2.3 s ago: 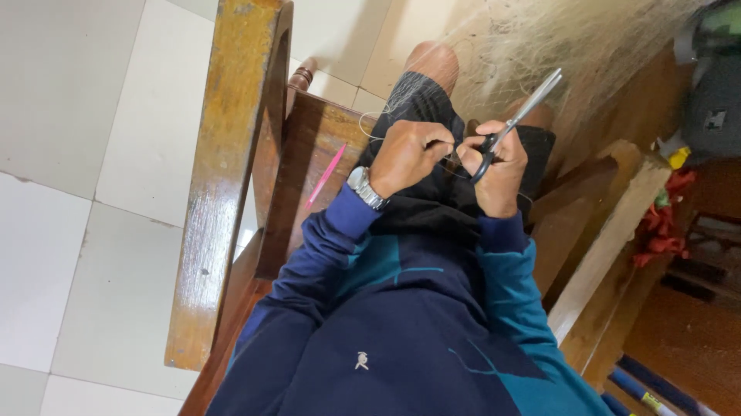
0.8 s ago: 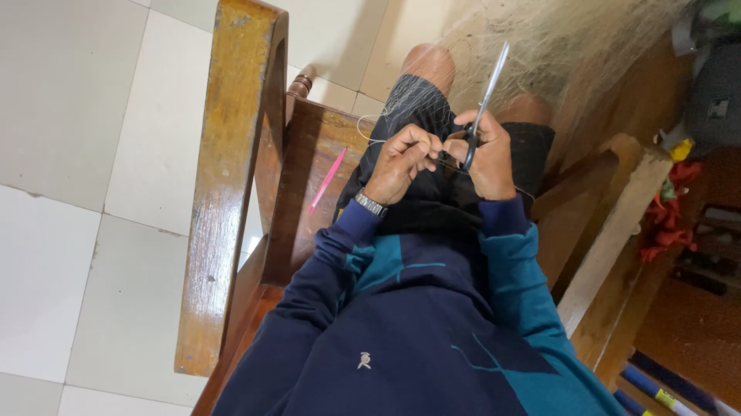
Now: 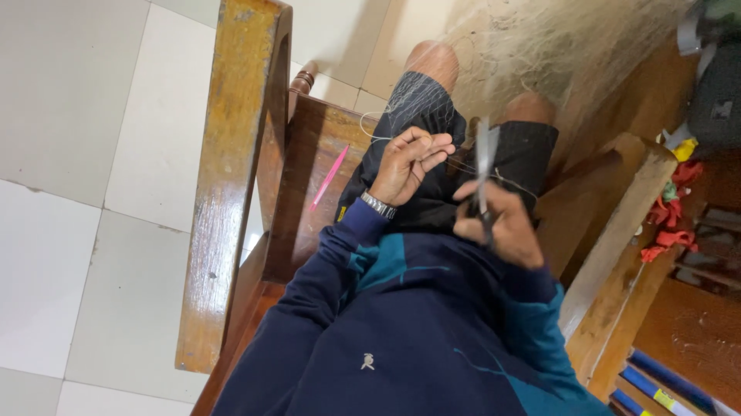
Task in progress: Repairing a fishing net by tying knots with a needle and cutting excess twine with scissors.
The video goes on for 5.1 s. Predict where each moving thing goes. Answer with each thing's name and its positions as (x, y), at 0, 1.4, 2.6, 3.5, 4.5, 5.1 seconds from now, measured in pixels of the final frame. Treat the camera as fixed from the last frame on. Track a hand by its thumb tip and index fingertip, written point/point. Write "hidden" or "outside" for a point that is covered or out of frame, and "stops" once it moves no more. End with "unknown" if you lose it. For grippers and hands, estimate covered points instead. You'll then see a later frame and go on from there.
black-handled metal scissors: (484, 183) (439, 176) (497, 108) (549, 128) (532, 105) (521, 105)
translucent fishing net: (521, 60) (527, 70) (519, 67) (523, 83) (548, 84) (558, 86)
left hand: (430, 140)/(430, 143) (433, 149)/(435, 150) (430, 189)/(434, 178) (451, 187)/(458, 166) (456, 145)/(480, 136) (473, 142)/(471, 149)
right hand: (453, 226)/(460, 192) (423, 204)/(443, 194) (468, 139)/(483, 108) (505, 150)/(524, 133) (497, 136)/(511, 119) (496, 139)/(507, 119)

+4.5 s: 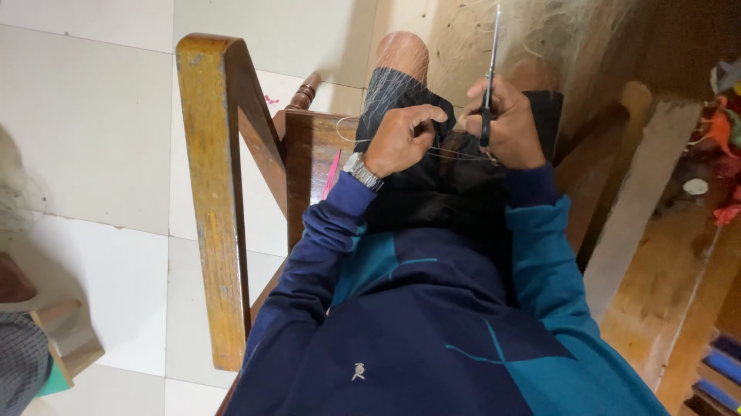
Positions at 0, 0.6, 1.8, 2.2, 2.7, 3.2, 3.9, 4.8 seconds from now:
black-handled metal scissors: (490, 79) (476, 82) (517, 100) (516, 130) (509, 133) (510, 140) (518, 159) (523, 170)
translucent fishing net: (504, 52) (512, 52) (506, 52) (521, 61) (519, 51) (517, 36) (499, 22) (493, 29)
left hand: (424, 134)/(446, 121) (436, 129)/(435, 137) (428, 136)/(433, 132) (430, 152)/(428, 139) (426, 157)/(423, 145) (421, 162)/(417, 151) (424, 161)/(417, 151) (420, 164)/(422, 156)
right hand: (460, 119)/(470, 99) (458, 122)/(463, 99) (482, 138)/(494, 111) (482, 160)/(492, 134) (483, 166)/(492, 139) (474, 171)/(485, 148) (470, 183)/(487, 163) (476, 190)/(496, 172)

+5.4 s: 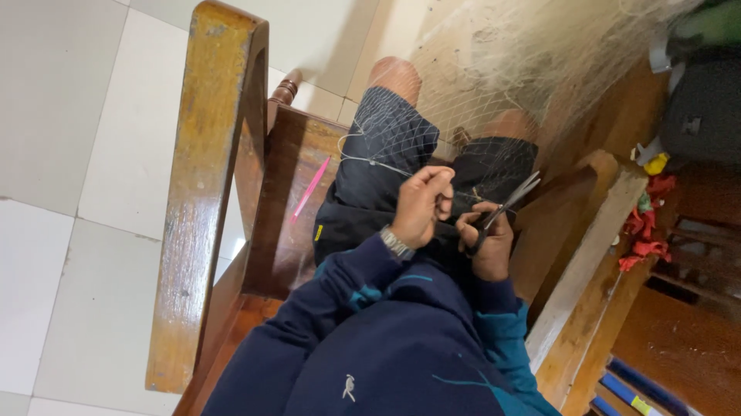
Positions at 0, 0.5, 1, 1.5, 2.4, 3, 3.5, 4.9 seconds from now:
black-handled metal scissors: (502, 209) (499, 216) (512, 200) (506, 150) (502, 152) (461, 209) (448, 202) (535, 171)
translucent fishing net: (509, 79) (508, 78) (507, 79) (505, 77) (512, 82) (513, 86) (516, 87) (536, 89)
left hand: (447, 175)/(449, 172) (457, 173)/(440, 147) (441, 177)/(436, 164) (439, 178)/(438, 172) (432, 175)/(447, 174) (441, 189)/(448, 188) (439, 192)/(442, 190) (426, 177)/(429, 177)
right hand: (457, 225)/(475, 210) (453, 230)/(469, 213) (469, 214)/(487, 198) (455, 174)/(477, 156) (449, 176)/(471, 159) (433, 233)/(451, 203) (427, 222)/(446, 202) (493, 183)/(507, 168)

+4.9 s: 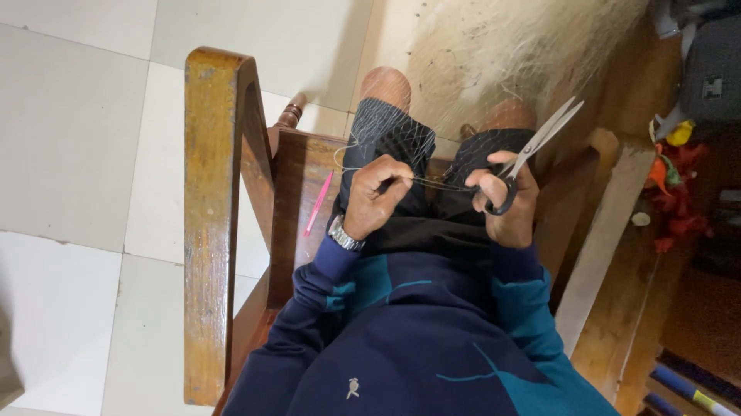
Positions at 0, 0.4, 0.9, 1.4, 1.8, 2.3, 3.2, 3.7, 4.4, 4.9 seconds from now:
black-handled metal scissors: (523, 157) (541, 163) (552, 165) (525, 153) (502, 136) (482, 132) (485, 110) (448, 93) (458, 99) (448, 106)
translucent fishing net: (507, 76) (513, 76) (508, 75) (504, 73) (496, 69) (486, 59) (474, 61) (475, 59) (480, 65) (467, 66)
left hand: (411, 176)/(413, 176) (406, 171)/(406, 172) (404, 169)/(403, 169) (413, 169)/(413, 167) (401, 150)/(402, 149) (438, 183)/(445, 184) (409, 172)/(408, 167) (415, 161)/(416, 153) (398, 168)/(412, 155) (393, 174)/(401, 169)
right hand: (482, 174)/(495, 158) (492, 180)/(512, 162) (505, 179)/(522, 164) (474, 180)/(492, 157) (455, 169)/(472, 143) (442, 165)/(455, 149) (443, 143)/(459, 121) (419, 133)/(429, 109) (427, 137)/(437, 114) (416, 145)/(427, 123)

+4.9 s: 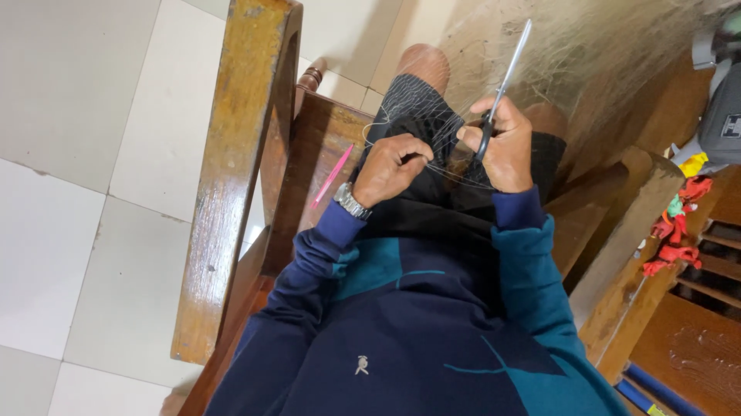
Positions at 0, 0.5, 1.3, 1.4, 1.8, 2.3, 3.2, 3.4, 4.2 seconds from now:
black-handled metal scissors: (499, 97) (534, 138) (527, 147) (532, 146) (548, 146) (476, 131) (475, 138) stops
translucent fishing net: (530, 58) (525, 66) (527, 71) stops
left hand: (427, 158)/(437, 154) (422, 150)/(430, 149) (421, 151)/(427, 148) stops
right hand: (457, 132)/(474, 111) (480, 142)/(506, 131) (473, 160)/(494, 147) (476, 159)/(498, 146) (503, 171)/(512, 150) (437, 154)/(458, 138) (438, 161)/(455, 143) stops

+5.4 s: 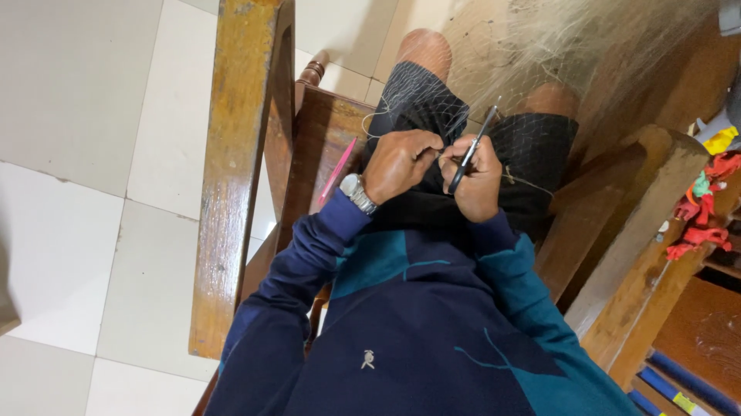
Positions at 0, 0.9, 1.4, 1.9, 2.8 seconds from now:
black-handled metal scissors: (474, 147) (475, 147) (461, 197) (433, 202) (431, 196)
left hand: (439, 152)/(446, 147) (435, 153)/(442, 142) (427, 145)/(421, 131) (421, 137)/(414, 124) (421, 136)/(415, 129)
right hand: (442, 161)/(455, 145) (441, 162)/(455, 146) (436, 236)/(435, 206) (423, 232)/(419, 218) (414, 222)/(416, 203)

